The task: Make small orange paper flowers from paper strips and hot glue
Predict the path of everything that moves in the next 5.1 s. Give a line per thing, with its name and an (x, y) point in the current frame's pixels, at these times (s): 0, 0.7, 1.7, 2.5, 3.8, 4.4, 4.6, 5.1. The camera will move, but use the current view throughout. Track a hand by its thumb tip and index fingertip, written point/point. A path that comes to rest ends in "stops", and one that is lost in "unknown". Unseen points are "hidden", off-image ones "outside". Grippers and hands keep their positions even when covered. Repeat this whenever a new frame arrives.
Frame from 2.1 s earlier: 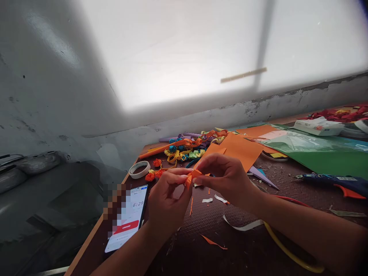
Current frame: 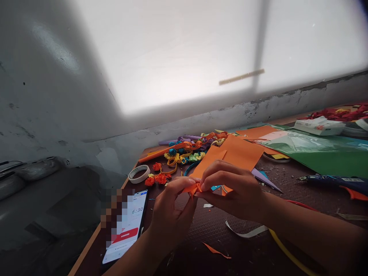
small orange paper flower: (195, 186) (193, 194) (194, 190) (191, 185) (192, 186) (194, 186) (194, 186) (193, 183)
left hand: (194, 196)/(195, 184) (205, 202)/(198, 193) (204, 192)/(197, 187) (193, 185)/(193, 176) (191, 184)/(195, 183) stops
right hand: (201, 194)/(203, 196) (195, 197)/(203, 191) (196, 188)/(198, 187) (196, 181)/(192, 181) (195, 184)/(196, 184) (198, 185)/(196, 184) (198, 184)/(195, 183) (198, 181)/(197, 184)

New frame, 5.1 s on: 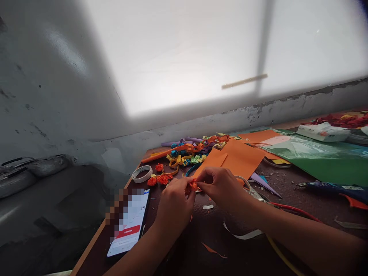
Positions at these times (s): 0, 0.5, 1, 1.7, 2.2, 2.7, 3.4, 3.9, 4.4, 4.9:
left hand: (191, 187)/(196, 182) (194, 185)/(198, 178) (200, 184)/(199, 178) (200, 185)/(196, 182) (196, 187)/(196, 183) (190, 176)/(190, 180) (194, 184)/(196, 187) (192, 184)/(195, 186) (193, 188)/(199, 188) (193, 188)/(196, 184)
right hand: (199, 183)/(197, 185) (196, 181)/(195, 181) (197, 180)/(194, 183) (196, 186)/(196, 191) (198, 187)/(198, 191) (205, 176)/(200, 174) (195, 177)/(196, 177) (196, 176)/(195, 178) (195, 179)/(197, 184) (197, 175)/(197, 183)

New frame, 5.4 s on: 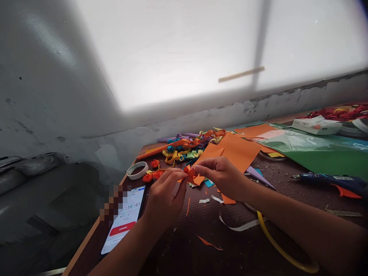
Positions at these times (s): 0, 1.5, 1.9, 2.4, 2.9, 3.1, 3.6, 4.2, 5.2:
small orange paper flower: (190, 172) (189, 185) (188, 184) (186, 182) (191, 185) (190, 184) (190, 179) (190, 174) (197, 180)
left hand: (185, 179)/(190, 179) (183, 178)/(184, 178) (185, 179)/(187, 180) (184, 179)/(187, 180) (188, 180)/(189, 183) (185, 180)/(187, 181) (185, 179)/(188, 179) (184, 176)/(189, 179) (193, 180)/(191, 178)
right hand: (193, 168)/(191, 177) (192, 185)/(195, 189) (192, 182)/(195, 187) (189, 184)/(188, 185) (189, 179)/(191, 186) (187, 177)/(192, 185) (187, 174)/(191, 181) (188, 173)/(194, 179) (192, 169)/(190, 172)

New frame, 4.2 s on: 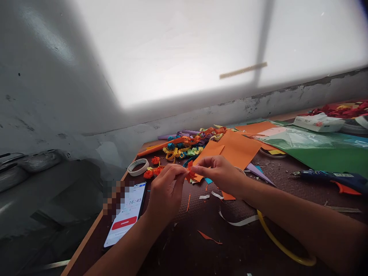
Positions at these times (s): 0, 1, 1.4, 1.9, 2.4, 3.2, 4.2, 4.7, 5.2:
small orange paper flower: (190, 171) (197, 177) (191, 171) (188, 166) (189, 167) (187, 167) (188, 165) (186, 171) (187, 172)
left hand: (184, 173)/(189, 175) (193, 176)/(191, 175) (189, 170)/(185, 172) (189, 176)/(191, 175) (188, 171)/(187, 175) (186, 170)/(182, 173) (183, 176)/(186, 175) (183, 166)/(186, 161) (187, 168)/(188, 168)
right hand: (188, 170)/(194, 176) (192, 165)/(190, 168) (190, 170)/(193, 172) (189, 168)/(193, 175) (189, 168)/(195, 173) (192, 175)/(190, 173) (191, 167)/(196, 170) (195, 177)/(195, 182) (191, 178)/(191, 167)

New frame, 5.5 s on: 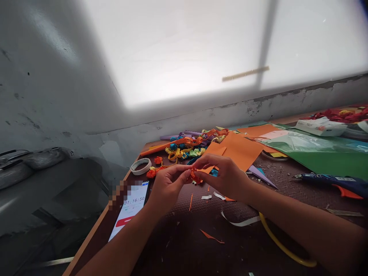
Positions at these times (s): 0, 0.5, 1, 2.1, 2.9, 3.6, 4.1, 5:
small orange paper flower: (195, 175) (196, 175) (194, 171) (195, 188) (197, 204) (197, 203) (197, 206) (195, 192)
left hand: (195, 172)/(196, 168) (193, 171)/(191, 172) (191, 172)/(189, 170) (194, 183)/(196, 180) (200, 192)/(199, 197) (200, 190)/(199, 197) (199, 192)/(198, 197) (196, 178)/(194, 185)
right hand: (196, 173)/(195, 171) (195, 170)/(198, 170) (194, 173)/(198, 165) (199, 189)/(202, 184) (200, 204)/(203, 195) (199, 202)/(201, 195) (201, 206)/(204, 194) (197, 183)/(196, 186)

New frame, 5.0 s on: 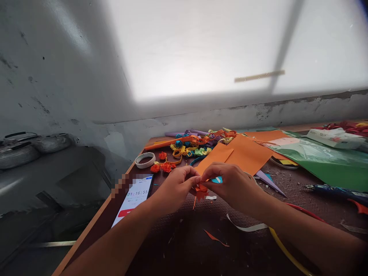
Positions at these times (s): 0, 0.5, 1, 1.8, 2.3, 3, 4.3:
small orange paper flower: (201, 190) (199, 190) (202, 188) (198, 168) stops
left hand: (203, 176)/(200, 183) (206, 175)/(201, 181) (207, 176)/(202, 181) (196, 173)/(202, 174) (197, 171)/(198, 173) (196, 169)/(198, 172) (193, 169)/(198, 171)
right hand: (203, 182)/(202, 185) (205, 183)/(205, 187) (205, 183)/(203, 189) (204, 167)/(205, 175) (203, 171)/(201, 177) (203, 171)/(201, 175) (206, 171)/(204, 179)

